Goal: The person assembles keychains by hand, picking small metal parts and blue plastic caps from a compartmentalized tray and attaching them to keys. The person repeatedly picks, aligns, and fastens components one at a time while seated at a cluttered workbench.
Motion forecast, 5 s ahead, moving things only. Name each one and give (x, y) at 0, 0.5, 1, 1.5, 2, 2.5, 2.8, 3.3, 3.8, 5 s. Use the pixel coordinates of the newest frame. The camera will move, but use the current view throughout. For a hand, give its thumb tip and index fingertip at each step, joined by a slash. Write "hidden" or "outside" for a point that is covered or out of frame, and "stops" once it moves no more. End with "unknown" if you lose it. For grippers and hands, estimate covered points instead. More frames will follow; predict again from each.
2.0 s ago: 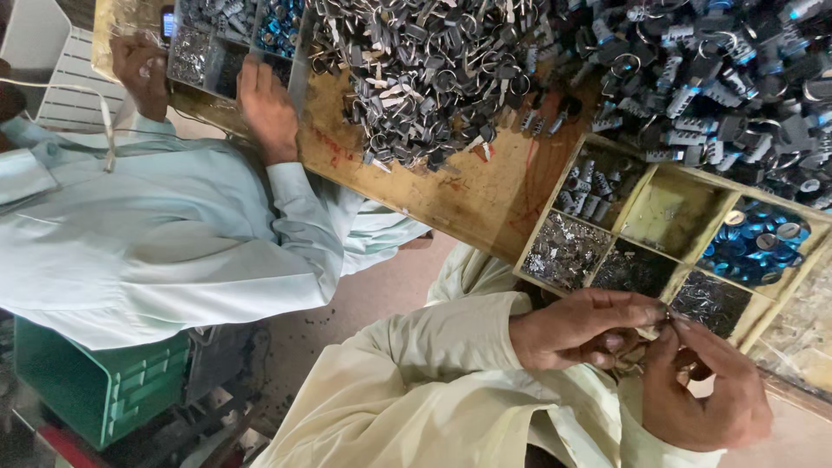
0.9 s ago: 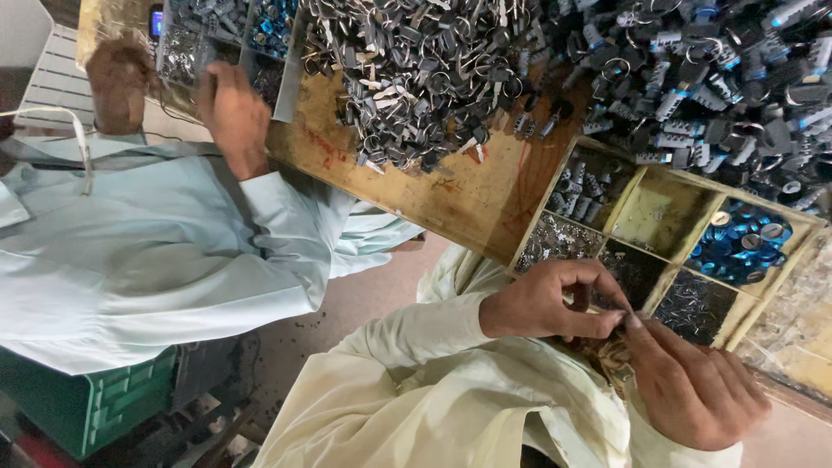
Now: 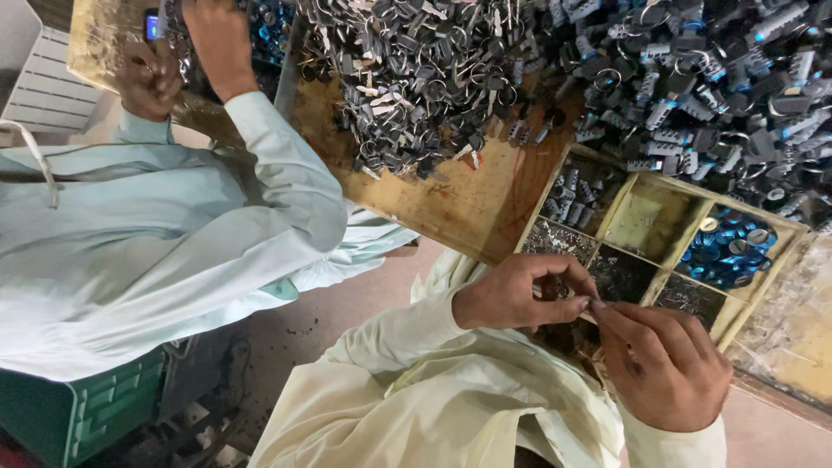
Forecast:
grey lock cylinder: hidden hidden hidden hidden (619, 298) (628, 315) (632, 320) (633, 324) (625, 301) (639, 320)
small metal lock part: (589, 304) (589, 310) (561, 269) (561, 258) (604, 313) (613, 321) (620, 318) (624, 313) hidden hidden
left hand: (584, 310)/(589, 299) (581, 313)/(593, 305) (560, 273)/(560, 261) (555, 265)/(553, 253) (589, 319)/(594, 312) (598, 329)/(605, 321) (603, 318)/(611, 309) (616, 318)/(616, 304) (617, 310)/(613, 290) (618, 329)/(638, 304)
right hand: (607, 321)/(606, 309) (611, 327)/(606, 309) (638, 214)/(646, 202) (590, 195)/(607, 174) (621, 313)/(624, 293) (628, 334)/(637, 314) (636, 331)/(648, 316) (638, 330)/(654, 313) (637, 320)/(649, 304) (663, 330)/(686, 317)

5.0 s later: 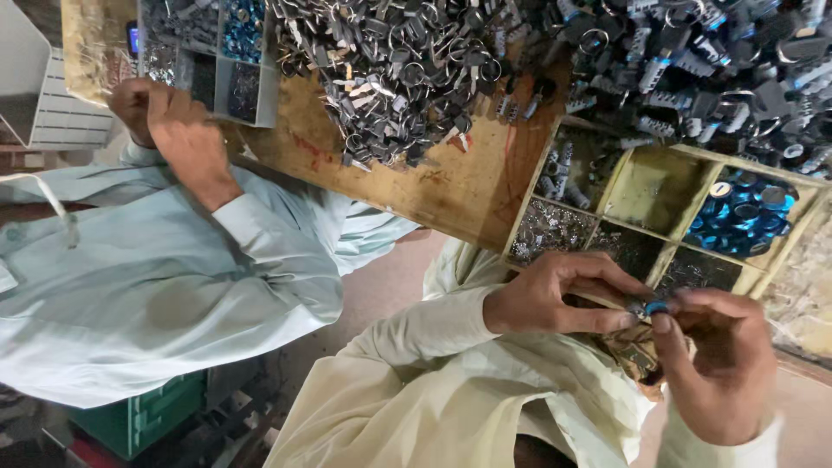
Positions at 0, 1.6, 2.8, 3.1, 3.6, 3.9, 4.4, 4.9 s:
grey lock cylinder: (642, 308) (655, 345) (691, 320) (686, 331) (644, 327) (645, 331) (717, 319) (797, 306)
blue lock cap: (655, 308) (669, 350) (693, 326) (689, 336) (645, 327) (646, 332) (717, 316) (796, 298)
black-headed keys on a ring: hidden hidden outside outside (718, 318) (668, 317) (737, 303) (811, 287)
left hand: (619, 320)/(639, 291) (637, 362)/(660, 336) (644, 335)/(659, 312) (646, 338)/(666, 324) (616, 332)/(631, 326) (614, 339)/(630, 322) (568, 255)/(567, 246) (570, 264)/(580, 255)
right hand: (669, 316)/(692, 300) outside outside outside (672, 345)/(696, 340) (646, 349)/(659, 339) (735, 289)/(741, 290) (622, 272)/(634, 264)

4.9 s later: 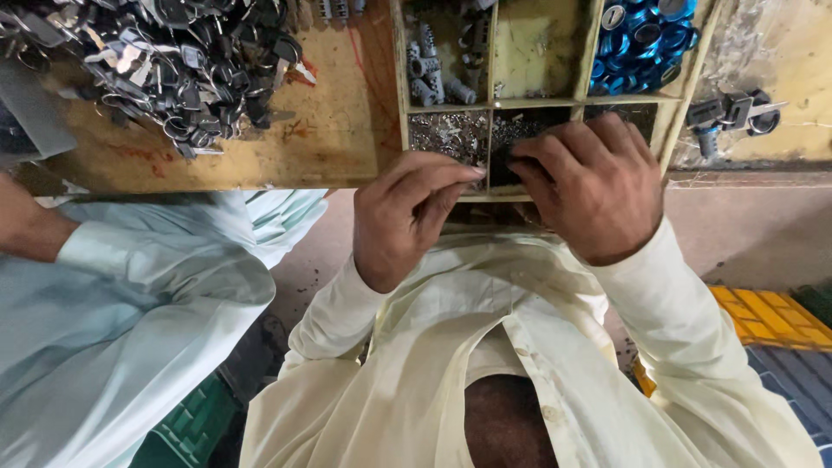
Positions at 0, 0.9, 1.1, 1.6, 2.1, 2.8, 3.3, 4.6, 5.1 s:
small metal lock part: (477, 178) (532, 208) (531, 209) (527, 213) (538, 209) (577, 204) (587, 191) (421, 186) (450, 184)
left hand: (459, 187)/(464, 172) (519, 214)/(529, 193) (518, 212)/(527, 192) (510, 222)/(521, 208) (523, 218)/(530, 207) (558, 211)/(573, 205) (562, 195)/(579, 197) (414, 196)/(420, 186) (434, 192)/(429, 181)
right hand: (520, 166)/(528, 154) (553, 223)/(557, 205) (549, 224)/(551, 203) (584, 173)/(606, 170) (591, 162)/(601, 156) (636, 186)/(642, 181) (593, 198)/(617, 201) (454, 182)/(448, 160) (478, 189)/(480, 155)

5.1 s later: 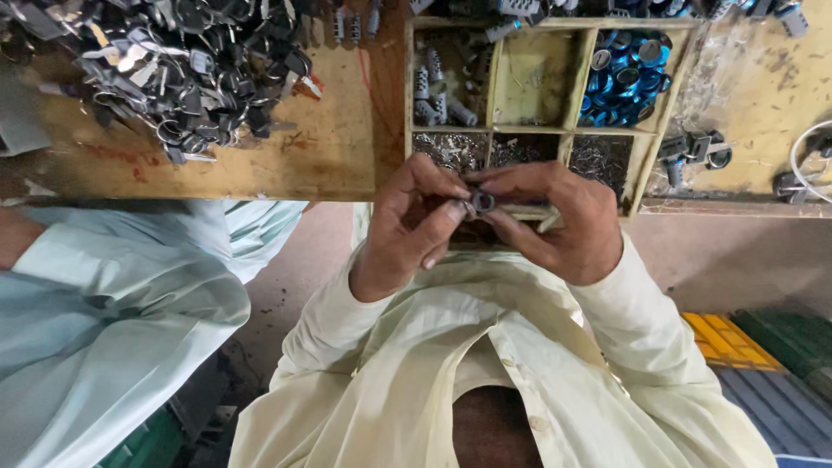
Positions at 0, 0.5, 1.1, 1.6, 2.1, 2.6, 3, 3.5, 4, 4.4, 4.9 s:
grey lock cylinder: (482, 202) (505, 217) (574, 242) (535, 227) (500, 196) (523, 227) (500, 230) (522, 228) (551, 230) (557, 236) (535, 244)
blue lock cap: hidden hidden hidden hidden (551, 202) (525, 228) (500, 234) (529, 231) (557, 232) (564, 238) (539, 247)
black-headed keys on a ring: (682, 147) (682, 147) (682, 147) (682, 147) (682, 147) (682, 147) (682, 147) (682, 147) (682, 147) (742, 137) (540, 235)
left hand: (451, 210)/(446, 200) (496, 236)/(479, 217) (553, 261)/(565, 232) (526, 237)/(539, 213) (500, 215)/(509, 202) (470, 225)/(473, 188) (454, 229)/(460, 201) (529, 240)/(528, 217) (551, 242)/(558, 216) (555, 248)/(561, 223) (534, 258)/(540, 231)
right hand: (492, 210)/(500, 179) (525, 228)/(525, 213) (554, 243)/(584, 231) (644, 109)/(653, 96) (622, 241)/(642, 223) (620, 259)/(612, 237) (578, 257)/(568, 242) (716, 190)/(736, 175) (764, 155)/(795, 131) (753, 168)/(789, 149) (618, 259)/(613, 241)

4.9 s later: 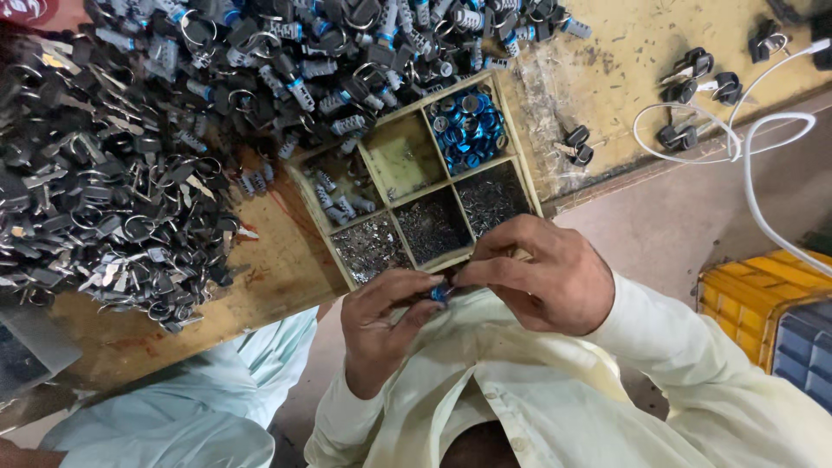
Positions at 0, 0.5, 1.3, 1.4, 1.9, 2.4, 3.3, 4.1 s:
grey lock cylinder: (434, 292) (426, 331) hidden hidden hidden hidden hidden hidden
blue lock cap: (438, 294) (435, 332) hidden hidden hidden hidden hidden hidden
black-headed keys on a ring: (454, 277) (447, 331) hidden hidden hidden hidden hidden hidden
small metal lock part: hidden hidden hidden hidden (382, 257) (389, 261) (404, 271) (400, 268)
left hand: (439, 304)/(433, 281) (432, 334)/(436, 315) (375, 262)/(369, 253) (375, 262)/(368, 253) (379, 266)/(375, 254) (386, 273)/(382, 256) (390, 280)/(393, 265) (390, 284)/(387, 267)
right hand: (496, 281)/(469, 274) (453, 345)/(449, 334) (435, 240)/(421, 226) (432, 238)/(427, 226) (435, 260)/(435, 247) (432, 265)/(431, 249) (419, 273)/(417, 265) (418, 273)/(415, 254)

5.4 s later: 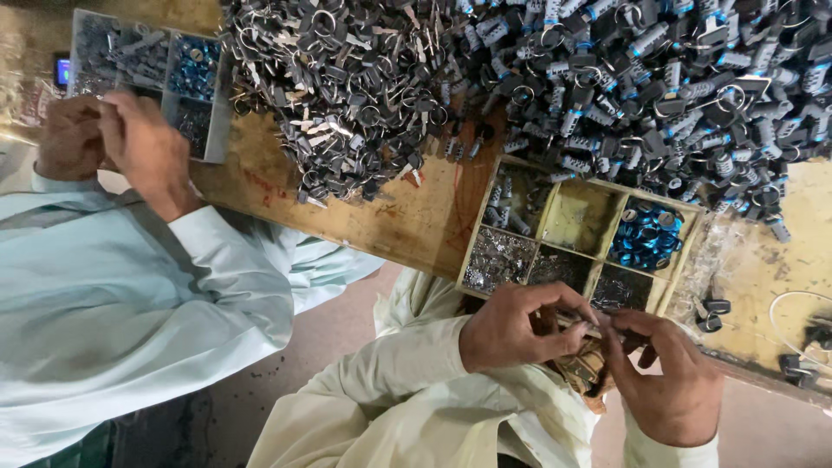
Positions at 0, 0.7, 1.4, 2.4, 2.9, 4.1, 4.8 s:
grey lock cylinder: hidden hidden hidden hidden (580, 320) (590, 340) (570, 318)
small metal lock part: (597, 325) (589, 305) (551, 326) (511, 271) (560, 315) hidden hidden
left hand: (579, 337)/(587, 318) (570, 308)/(584, 307) (544, 333)/(549, 324) (510, 276)/(509, 266) (545, 318)/(548, 305) (582, 352)/(592, 332) (562, 336)/(581, 303)
right hand: (614, 336)/(629, 321) (593, 314)/(608, 313) (569, 342)/(565, 328) (528, 209)/(531, 185) (579, 330)/(601, 313) (583, 333)/(608, 333) (656, 283)/(656, 279)

